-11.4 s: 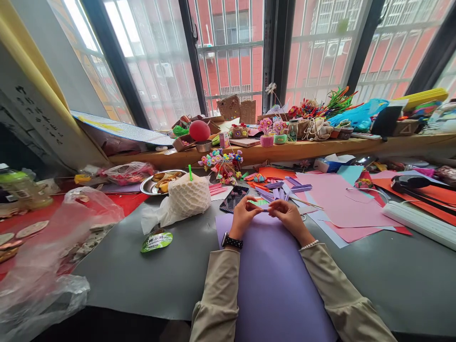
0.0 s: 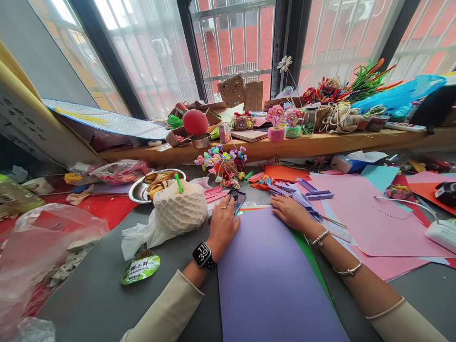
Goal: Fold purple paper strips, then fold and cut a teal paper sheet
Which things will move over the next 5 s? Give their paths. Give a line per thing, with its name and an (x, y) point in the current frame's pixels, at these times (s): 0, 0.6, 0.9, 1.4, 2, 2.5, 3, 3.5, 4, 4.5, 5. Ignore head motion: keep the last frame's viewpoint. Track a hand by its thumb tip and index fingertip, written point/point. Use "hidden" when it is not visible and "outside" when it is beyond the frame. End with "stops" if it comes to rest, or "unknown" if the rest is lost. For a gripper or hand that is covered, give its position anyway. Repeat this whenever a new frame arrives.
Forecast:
plastic pack of colored paper: (311, 259) (307, 253) (306, 254) (306, 255) (305, 254) (307, 254) (306, 245) stops
pile of folded purple paper strips: (301, 198) (301, 198) (301, 198) (301, 198) (301, 198) (301, 198) (301, 198) (301, 198) (293, 195) (306, 207) (306, 207)
left hand: (239, 216)/(236, 199) (281, 259)/(276, 224) unknown
right hand: (273, 210)/(269, 204) (270, 211)/(270, 210) (271, 212)/(272, 209) (271, 210)/(272, 207) (275, 209)/(275, 207) (274, 205)/(274, 207) (280, 213)/(276, 211) (289, 212)/(287, 210) (308, 209)/(290, 196) (276, 204)/(279, 208) (273, 204)/(281, 207)

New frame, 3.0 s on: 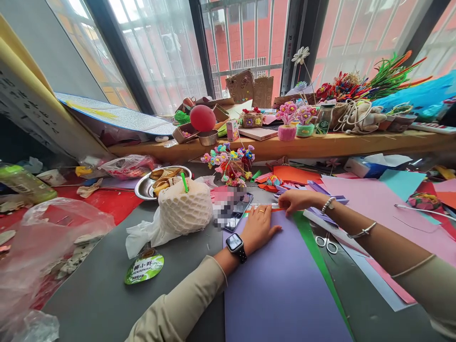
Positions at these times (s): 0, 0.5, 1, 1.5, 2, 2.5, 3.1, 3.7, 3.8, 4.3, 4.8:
pile of folded purple paper strips: (315, 201) (315, 201) (303, 198) (317, 212) stops
left hand: (284, 229)/(273, 207) (283, 230)/(274, 211) (282, 229)/(274, 210) (280, 227)/(273, 209) (280, 225)/(277, 205) (282, 225)/(278, 206) (282, 227)/(282, 207) (282, 227)/(283, 207) (282, 227)/(283, 208) (281, 227)/(282, 211) (281, 228)/(281, 212)
right hand: (288, 217)/(283, 213) (298, 216)/(295, 213) (319, 213)/(299, 199) (284, 206)/(286, 211) (281, 207)/(289, 210) (281, 209)/(291, 209) (285, 211)/(293, 213) (287, 211)/(286, 214) (287, 211)/(285, 213) (287, 211)/(284, 210) (282, 211)/(291, 213)

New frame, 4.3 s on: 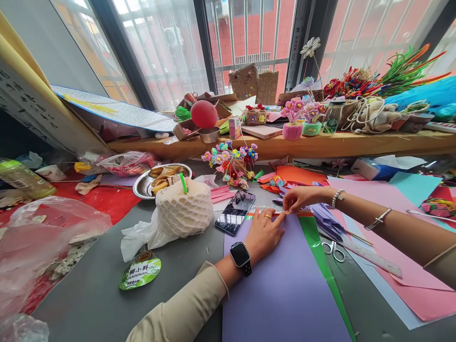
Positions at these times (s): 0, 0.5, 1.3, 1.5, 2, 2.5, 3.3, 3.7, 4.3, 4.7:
black smartphone: (236, 213) (236, 213) (236, 213) (236, 213) (236, 213) (236, 213) (236, 213) (236, 213) (231, 203) (229, 203)
left hand: (284, 230)/(285, 214) (284, 231)/(284, 214) (285, 231)/(285, 208) (285, 231)/(285, 208) (285, 231)/(284, 207) (285, 231)/(284, 207) (286, 231)/(286, 211) (268, 217)/(266, 199) (237, 202)/(235, 188) (236, 200)/(234, 186)
right hand: (291, 213)/(287, 212) (285, 214)/(294, 216) (280, 212)/(290, 215) (279, 212)/(288, 215) (278, 213)/(289, 212) (277, 212)/(289, 215) (290, 219)/(296, 216) (293, 220)/(296, 219) (293, 221)/(299, 218) (295, 220)/(300, 217)

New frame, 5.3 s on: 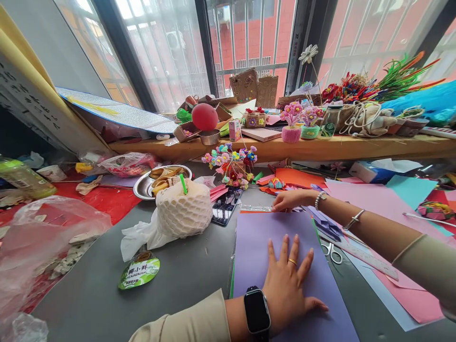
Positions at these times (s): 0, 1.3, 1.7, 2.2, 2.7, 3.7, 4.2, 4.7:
large purple paper sheet: (286, 274) (290, 270) (290, 270) hidden hidden (287, 268) (288, 264) (290, 266)
plastic pack of colored paper: (274, 237) (256, 208) (256, 208) (256, 208) (255, 210) (232, 291) stops
left hand: (329, 303)/(314, 250) (334, 306)/(321, 257) (333, 306)/(320, 256) unknown
right hand: (271, 213)/(281, 216) (269, 206)/(277, 214) (270, 210)/(276, 215) (270, 211)/(272, 216) (270, 213)/(270, 214) (268, 200)/(269, 202) (265, 198)/(268, 199) (266, 196)/(269, 199)

